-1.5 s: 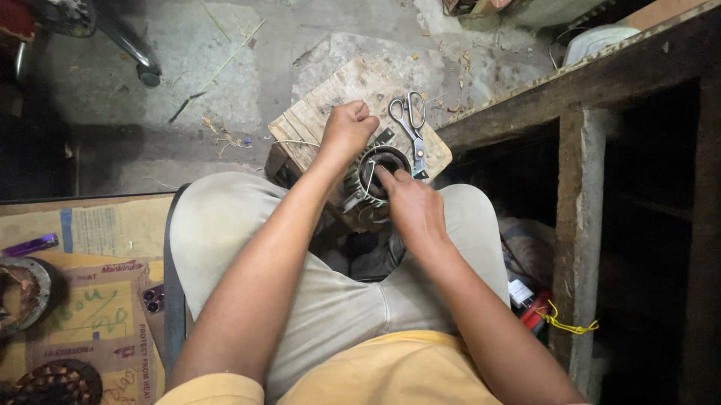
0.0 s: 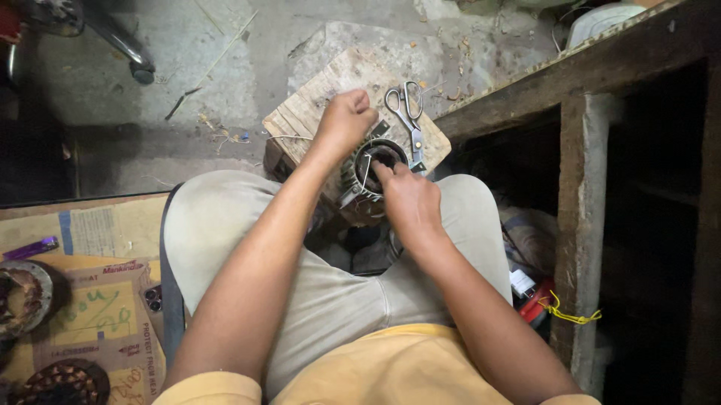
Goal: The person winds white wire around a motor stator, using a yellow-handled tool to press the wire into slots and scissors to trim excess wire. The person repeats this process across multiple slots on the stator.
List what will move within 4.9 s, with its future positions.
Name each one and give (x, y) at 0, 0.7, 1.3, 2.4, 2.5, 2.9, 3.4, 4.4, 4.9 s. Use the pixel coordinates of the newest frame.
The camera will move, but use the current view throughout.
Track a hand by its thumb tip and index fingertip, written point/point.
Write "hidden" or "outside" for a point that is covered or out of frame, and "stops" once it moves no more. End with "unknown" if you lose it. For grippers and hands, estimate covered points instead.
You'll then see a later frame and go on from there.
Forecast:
white binding wire: (366, 164) (367, 164) (368, 165) (366, 163) (366, 165) (369, 166) (382, 184) (382, 169) (370, 168)
left hand: (372, 113)/(357, 119) (370, 110)/(352, 115) (366, 100)/(356, 99) (364, 100)/(347, 105) (363, 98)/(347, 102) (338, 85)/(325, 93) (388, 142)/(376, 116) (368, 147)/(356, 135) (373, 127)/(357, 126)
right hand: (393, 183)/(379, 164) (397, 186)/(378, 161) (393, 185)/(379, 170) (386, 180)/(384, 181) (387, 178)/(383, 178) (390, 181)/(395, 179) (410, 196)/(402, 191) (484, 262)/(487, 251) (380, 175)/(384, 165)

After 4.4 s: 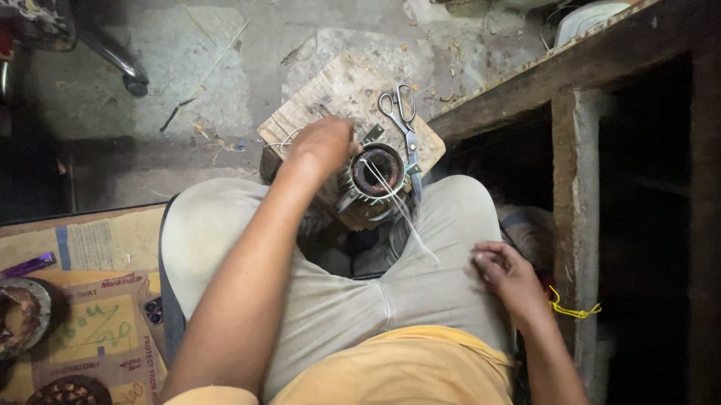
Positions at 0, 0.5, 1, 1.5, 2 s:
white binding wire: (373, 171) (361, 171) (365, 167) (361, 167) (359, 164)
left hand: (358, 150)/(346, 139) (362, 130)/(347, 129) (371, 148)/(341, 140) (361, 138)/(341, 163) (358, 108)/(360, 138)
right hand: (477, 259)/(479, 248) (371, 176)/(375, 166) (377, 185)/(369, 166) (380, 185)/(369, 172) (376, 185)/(364, 172)

